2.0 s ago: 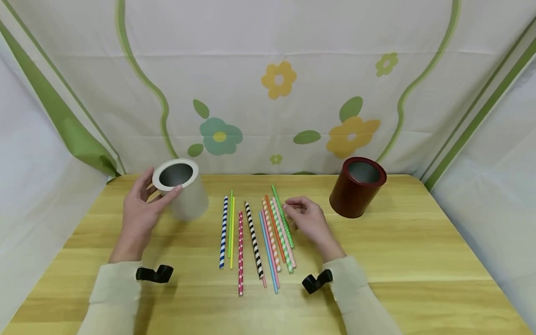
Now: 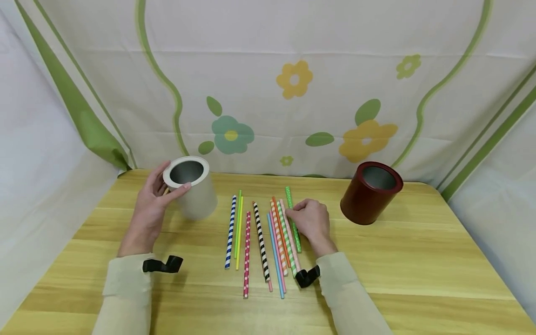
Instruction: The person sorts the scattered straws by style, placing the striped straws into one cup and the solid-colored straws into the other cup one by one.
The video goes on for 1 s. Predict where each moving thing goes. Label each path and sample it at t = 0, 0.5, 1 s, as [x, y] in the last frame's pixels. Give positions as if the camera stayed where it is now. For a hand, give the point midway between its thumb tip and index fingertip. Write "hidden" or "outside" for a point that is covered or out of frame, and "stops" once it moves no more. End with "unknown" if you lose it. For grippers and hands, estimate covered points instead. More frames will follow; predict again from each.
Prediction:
green polka-dot straw: [293, 220] [295, 218] [292, 199]
right hand: [291, 213] [293, 210] [294, 193]

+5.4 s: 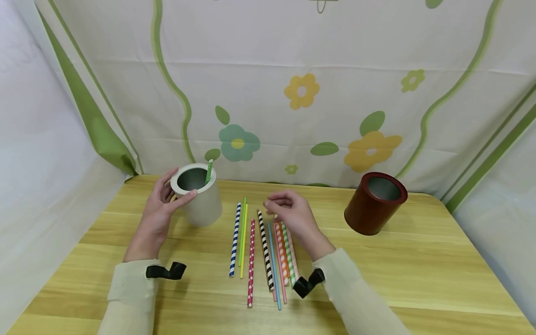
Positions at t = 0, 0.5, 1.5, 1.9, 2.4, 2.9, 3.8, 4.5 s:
pale pink straw: [291, 247] [291, 247] [295, 246] [294, 246] [296, 241] [300, 226] [303, 193] [287, 176]
right hand: [266, 201] [286, 226] [289, 232] [289, 231] [292, 226] [301, 210] [310, 181] [292, 168]

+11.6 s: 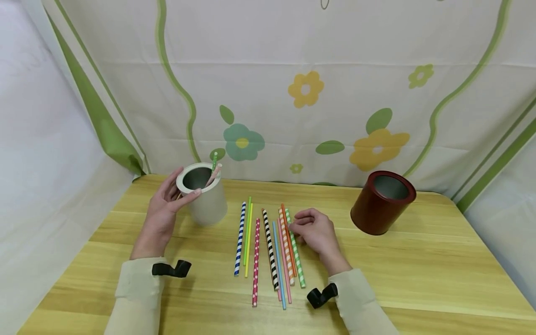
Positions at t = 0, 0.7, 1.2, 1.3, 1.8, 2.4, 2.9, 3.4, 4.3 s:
green and white striped straw: [296, 248] [294, 248] [295, 249] [295, 249] [294, 248] [295, 247] [296, 246] [297, 237] [304, 217]
right hand: [292, 223] [292, 227] [292, 226] [292, 226] [291, 226] [290, 228] [291, 226] [301, 217] [319, 206]

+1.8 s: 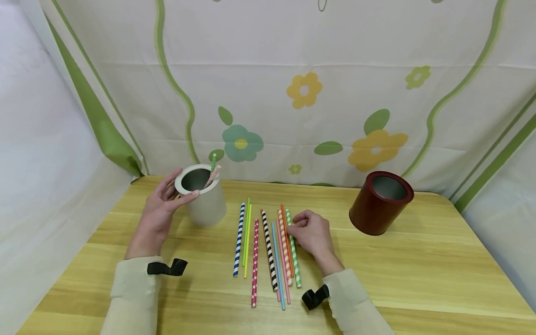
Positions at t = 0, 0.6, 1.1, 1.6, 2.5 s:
green and white striped straw: [293, 248] [294, 248] [294, 247] [296, 238] [302, 218]
right hand: [290, 227] [289, 228] [290, 226] [300, 217] [317, 206]

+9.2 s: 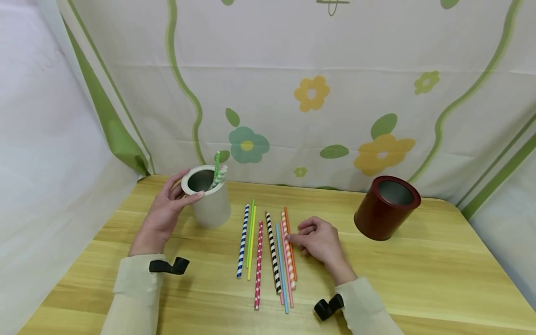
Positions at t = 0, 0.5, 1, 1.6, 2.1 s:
right hand: [294, 235] [292, 237] [286, 242] [285, 245] [286, 246]

